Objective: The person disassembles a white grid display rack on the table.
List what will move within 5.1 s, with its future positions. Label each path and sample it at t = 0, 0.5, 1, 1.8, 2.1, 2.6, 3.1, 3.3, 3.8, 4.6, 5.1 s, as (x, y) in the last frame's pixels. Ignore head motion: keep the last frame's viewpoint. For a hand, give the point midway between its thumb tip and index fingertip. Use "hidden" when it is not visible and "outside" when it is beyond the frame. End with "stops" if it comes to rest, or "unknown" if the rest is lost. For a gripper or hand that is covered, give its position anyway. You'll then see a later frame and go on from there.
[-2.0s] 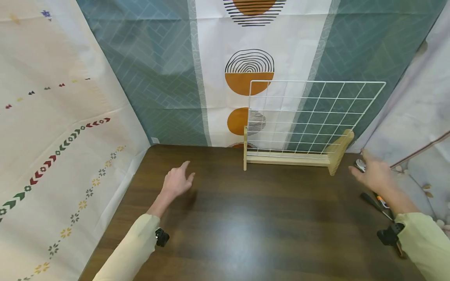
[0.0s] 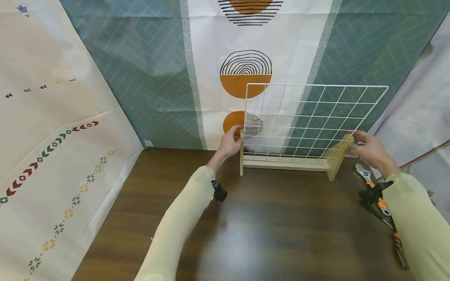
white wire grid panel: (299, 123) (299, 124) (297, 123) (292, 126) (291, 127) (288, 129) (286, 131) (284, 132) (282, 135) (277, 139) (274, 141)
wooden rack base: (286, 163) (286, 163) (285, 164) (282, 165) (281, 166) (278, 169) (275, 170) (275, 171) (272, 174) (268, 179) (267, 181)
left hand: (241, 133) (241, 134) (240, 135) (235, 138) (234, 141) (231, 144) (227, 148) (226, 149) (222, 153) (217, 159) (214, 161)
right hand: (348, 138) (347, 138) (346, 138) (341, 139) (339, 140) (336, 141) (334, 142) (333, 143) (327, 146) (324, 150) (324, 151)

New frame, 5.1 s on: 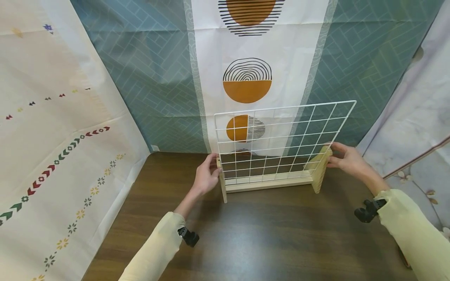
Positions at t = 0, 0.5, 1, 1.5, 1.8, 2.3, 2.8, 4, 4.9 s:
white wire grid panel: (276, 143) (273, 145) (271, 147) (267, 149) (263, 149) (258, 151) (252, 153) (239, 155) (227, 157)
wooden rack base: (269, 182) (267, 184) (266, 185) (262, 186) (260, 188) (256, 189) (252, 191) (241, 192) (233, 194)
left hand: (218, 163) (216, 165) (213, 167) (209, 170) (206, 171) (200, 174) (195, 177) (181, 182) (172, 187)
right hand: (324, 152) (322, 153) (321, 154) (317, 155) (313, 155) (308, 155) (302, 155) (288, 153) (277, 153)

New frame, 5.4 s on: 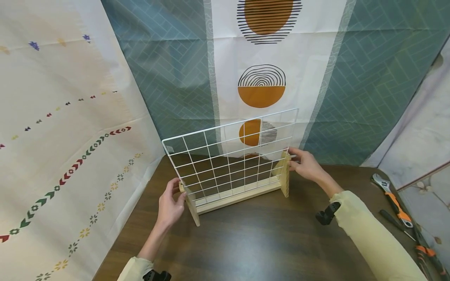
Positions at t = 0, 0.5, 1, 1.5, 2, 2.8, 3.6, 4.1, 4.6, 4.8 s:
white wire grid panel: (235, 159) (229, 161) (225, 161) (225, 160) (225, 160) (225, 161) (225, 158) (224, 154) (220, 146) (219, 144)
wooden rack base: (240, 195) (235, 196) (232, 197) stops
left hand: (181, 187) (175, 191) (172, 193) stops
right hand: (285, 156) (279, 156) (276, 153) (236, 173) (224, 166) (224, 162) (224, 160) (223, 157) (220, 151) (219, 149)

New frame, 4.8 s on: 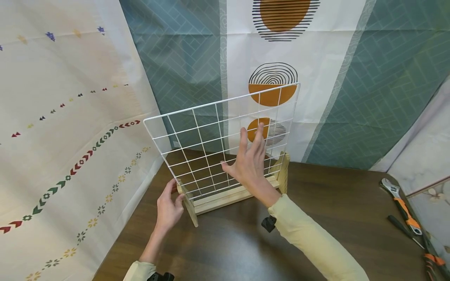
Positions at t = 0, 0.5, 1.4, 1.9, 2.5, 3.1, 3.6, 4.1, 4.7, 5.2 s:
white wire grid panel: (229, 141) (228, 136) (226, 124) (227, 117) (227, 106) (237, 106) (261, 118) (285, 134) (294, 143) (295, 147)
right hand: (229, 146) (228, 141) (228, 129) (228, 123) (230, 112) (243, 114) (264, 124) (283, 137) (292, 144) (293, 148)

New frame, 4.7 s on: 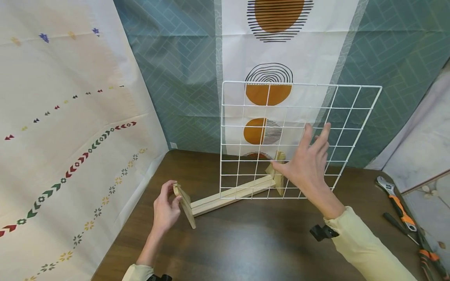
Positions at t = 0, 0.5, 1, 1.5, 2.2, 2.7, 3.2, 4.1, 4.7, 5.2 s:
white wire grid panel: (290, 143) (291, 147) (292, 149) (293, 150) (292, 152) (292, 153) (291, 156) (291, 159) stops
wooden rack base: (234, 194) (233, 195) (232, 195) (231, 195) (229, 194) (228, 194) (227, 195) (223, 195) (220, 194) (218, 193)
left hand: (176, 190) (175, 192) (173, 194) (172, 196) (170, 199) (169, 200) (169, 202) (168, 204) (165, 208) (164, 210)
right hand: (288, 144) (289, 148) (290, 150) (291, 150) (292, 152) (291, 153) (291, 155) (289, 158) stops

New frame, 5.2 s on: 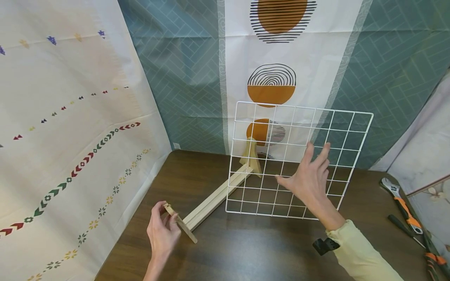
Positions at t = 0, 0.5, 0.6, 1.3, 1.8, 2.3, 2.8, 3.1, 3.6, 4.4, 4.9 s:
white wire grid panel: (292, 162) (292, 162) (292, 162) (293, 165) (293, 166) (293, 168) (293, 171) (293, 174) (292, 176) (291, 178) (292, 179)
wooden rack base: (221, 194) (220, 193) (219, 193) (217, 192) (215, 192) (214, 191) (212, 191) (211, 190) stops
left hand: (167, 210) (167, 210) (167, 209) (167, 210) (167, 212) (167, 212) (168, 212) (168, 212) (169, 213) (173, 213) (177, 211)
right hand: (292, 161) (292, 161) (292, 161) (293, 163) (292, 165) (292, 167) (291, 170) (291, 172) (290, 174) stops

